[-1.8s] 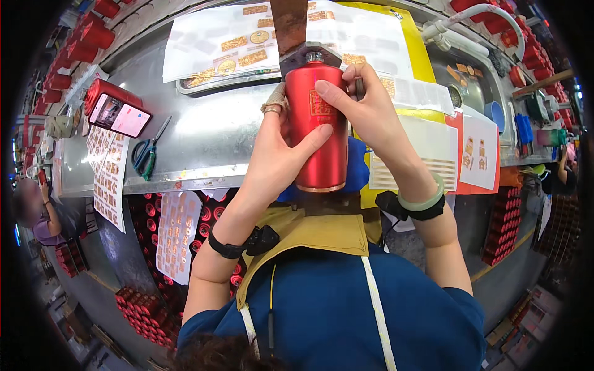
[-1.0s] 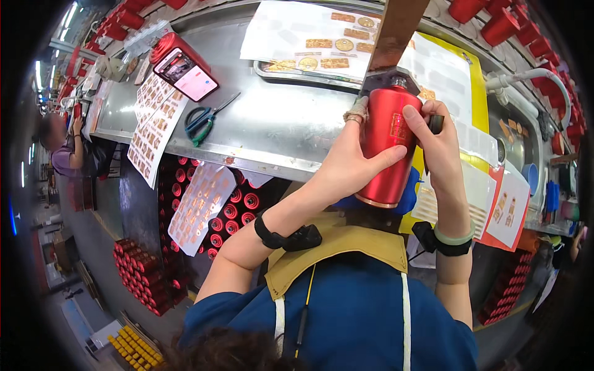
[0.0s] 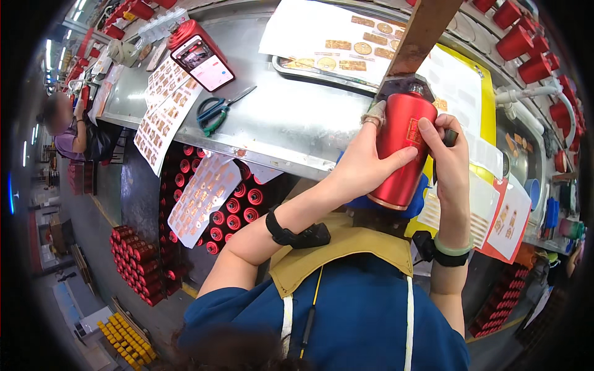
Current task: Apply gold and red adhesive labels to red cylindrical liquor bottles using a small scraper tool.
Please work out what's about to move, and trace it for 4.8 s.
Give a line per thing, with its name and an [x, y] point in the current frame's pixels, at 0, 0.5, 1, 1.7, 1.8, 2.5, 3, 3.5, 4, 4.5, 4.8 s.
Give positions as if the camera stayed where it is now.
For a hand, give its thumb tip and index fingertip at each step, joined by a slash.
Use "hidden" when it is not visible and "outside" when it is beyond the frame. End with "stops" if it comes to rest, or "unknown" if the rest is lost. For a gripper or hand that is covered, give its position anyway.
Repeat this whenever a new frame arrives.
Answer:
small dark scraper: [449, 137] [449, 136] [441, 163] [421, 193] [419, 192] [408, 196] [407, 195] [407, 194] [426, 166] [441, 139] [440, 140]
left hand: [414, 153]/[392, 107] [414, 152]/[394, 111] [410, 139]/[395, 105] [390, 123]/[384, 108] [385, 122]/[378, 106] [381, 120]/[378, 106] [382, 121]/[381, 107] [382, 121]/[381, 108] [409, 129]/[397, 105] [409, 130]/[396, 103] [412, 153]/[390, 103]
right hand: [421, 121]/[431, 124] [420, 121]/[432, 124] [455, 149]/[448, 135] [429, 178]/[431, 162] [427, 179]/[428, 162] [412, 181]/[414, 165] [410, 179]/[415, 165] [411, 180]/[415, 166] [432, 131]/[432, 132] [417, 124]/[423, 128] [416, 127]/[424, 129]

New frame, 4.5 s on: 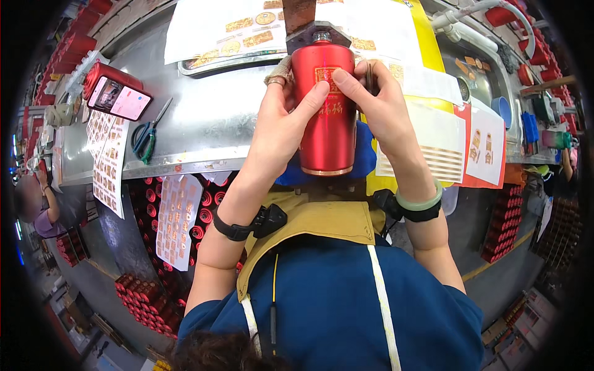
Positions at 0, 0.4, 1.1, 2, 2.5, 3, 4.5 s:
small dark scraper: [370, 82] [370, 83] [376, 81] [370, 76] [371, 77] [357, 140] [348, 153]
left hand: [324, 84]/[307, 60] [336, 108]/[300, 63] [342, 105]/[304, 65] [332, 102]/[302, 69] [338, 106]/[306, 68] [320, 98]/[301, 66] [320, 97]/[302, 68]
right hand: [334, 75]/[347, 76] [334, 78]/[349, 77] [342, 75]/[359, 81] [332, 66]/[349, 75] [331, 70]/[350, 75] [359, 117]/[356, 99] [345, 135]/[347, 120]

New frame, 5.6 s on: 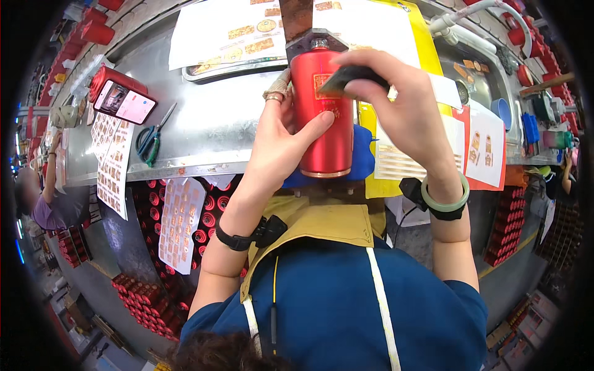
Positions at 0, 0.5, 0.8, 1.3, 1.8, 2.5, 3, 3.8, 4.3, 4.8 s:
red liquor bottle: [322, 111] [325, 112] [324, 110] [324, 113] [324, 113] [326, 109] [334, 111] [326, 109] [356, 178] [154, 264]
small dark scraper: [347, 80] [334, 163] [336, 118] [325, 50] [355, 47] [391, 47] [418, 103] [404, 142] [335, 151] [266, 163]
gold square character label: [327, 94] [326, 95] [327, 93] [329, 96] [329, 96] [329, 90] [341, 92] [330, 92] hidden hidden
left hand: [333, 115]/[299, 70] [322, 92]/[296, 57] [316, 87]/[296, 56] [246, 76]/[267, 72] [253, 86]/[272, 82] [328, 85]/[314, 74] [344, 101]/[309, 71] [300, 74]/[301, 60] [300, 84]/[297, 70] [139, 272]/[135, 263]
right hand: [361, 77]/[350, 53] [366, 154]/[348, 152] [370, 128]/[352, 117] [348, 54]/[336, 51] [328, 68]/[315, 52] [396, 49]/[394, 33] [432, 97]/[429, 78] [357, 161]/[387, 100] [343, 208]/[350, 108] [261, 180]/[230, 138]

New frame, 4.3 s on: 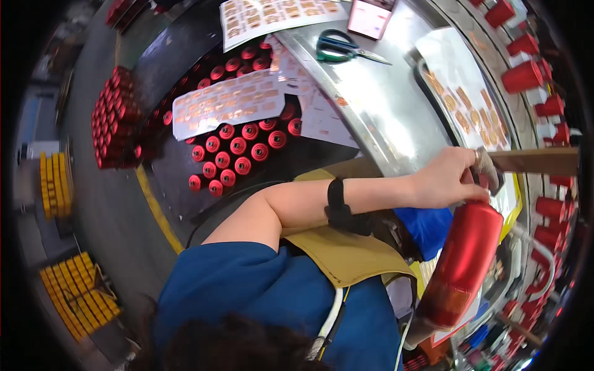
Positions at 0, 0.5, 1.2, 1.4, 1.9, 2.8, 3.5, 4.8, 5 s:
red liquor bottle: [461, 262] [227, 122] [187, 169] [194, 165] hidden hidden hidden hidden hidden
red liquor bottle: hidden hidden hidden hidden hidden [550, 193] [545, 213] [463, 209] [462, 208]
small dark scraper: [442, 231] [413, 190] [411, 174] [413, 178] [377, 215] hidden hidden hidden hidden
left hand: [483, 192]/[487, 183] [190, 104]/[200, 93] [177, 175]/[178, 169] [187, 170]/[188, 163] [192, 129]/[188, 122] [426, 126]/[441, 126] [421, 121]/[434, 120] [473, 195]/[458, 175] [463, 204]/[465, 167]
right hand: [421, 265]/[467, 221] [389, 189]/[412, 146] [407, 172]/[417, 150] [409, 175]/[419, 151] [367, 202]/[377, 189] [548, 191]/[563, 194] [546, 208]/[554, 213] [465, 212]/[477, 199] [458, 211]/[474, 202]

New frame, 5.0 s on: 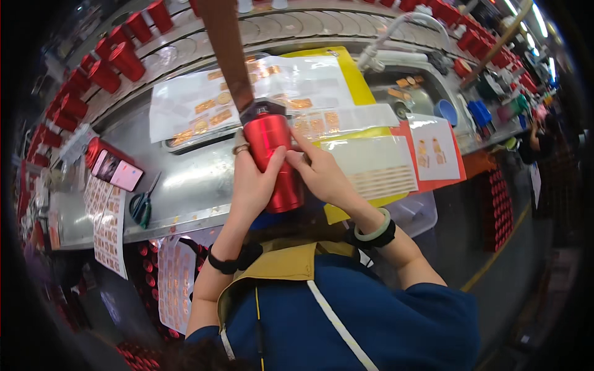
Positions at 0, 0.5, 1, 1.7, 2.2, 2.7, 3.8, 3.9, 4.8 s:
small dark scraper: hidden [372, 155] [407, 114] [438, 75] [406, 65] [341, 130] [327, 173] stops
gold medallion band label: [399, 95] [399, 95] [400, 96] [415, 80] [359, 99] [296, 136] [282, 185] stops
left hand: [280, 151]/[254, 133] [288, 186]/[248, 144] [285, 189]/[245, 146] [287, 191]/[245, 148] [335, 113]/[321, 61] [270, 127]/[257, 102] [258, 191]/[251, 176] stops
right hand: [287, 157]/[294, 128] [359, 152]/[361, 150] [407, 111]/[414, 106] [429, 72]/[429, 70] [375, 69]/[363, 44] [315, 147]/[314, 145] [305, 179]/[307, 180] stops

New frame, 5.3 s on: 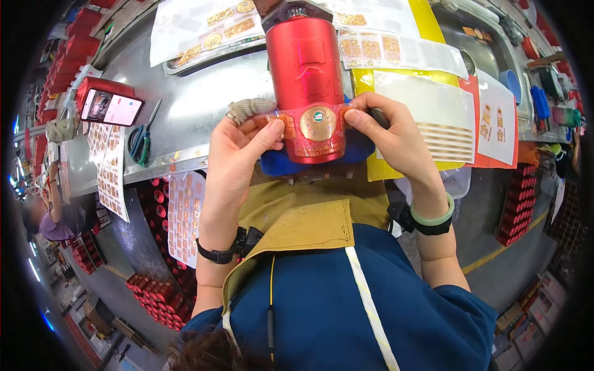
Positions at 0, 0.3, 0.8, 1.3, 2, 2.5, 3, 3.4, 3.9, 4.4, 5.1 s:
small dark scraper: [378, 118] [377, 117] [378, 118] [378, 118] [379, 117] [384, 113] [357, 135] [372, 136] [389, 106] [367, 64] [377, 139]
gold medallion band label: [317, 123] [318, 122] [317, 123] [317, 123] [317, 123] [320, 123] [320, 123] [328, 116] [314, 121] [306, 123] [304, 124]
left hand: [276, 124]/[271, 104] [277, 124]/[272, 104] [277, 123]/[272, 104] [276, 122]/[271, 104] [275, 121]/[272, 104] [280, 122]/[272, 101] [275, 120]/[262, 95] [324, 172]/[284, 112] [313, 146]/[282, 88] [320, 148]/[271, 78] [296, 123]/[266, 69]
right hand: [345, 113]/[346, 119] [345, 113]/[345, 118] [345, 113]/[346, 119] [346, 114]/[345, 118] [345, 115]/[347, 119] [351, 114]/[355, 108] [321, 156]/[348, 72] [323, 158]/[352, 74] [371, 118]/[377, 65] [379, 63]/[360, 44] [378, 121]/[372, 108]

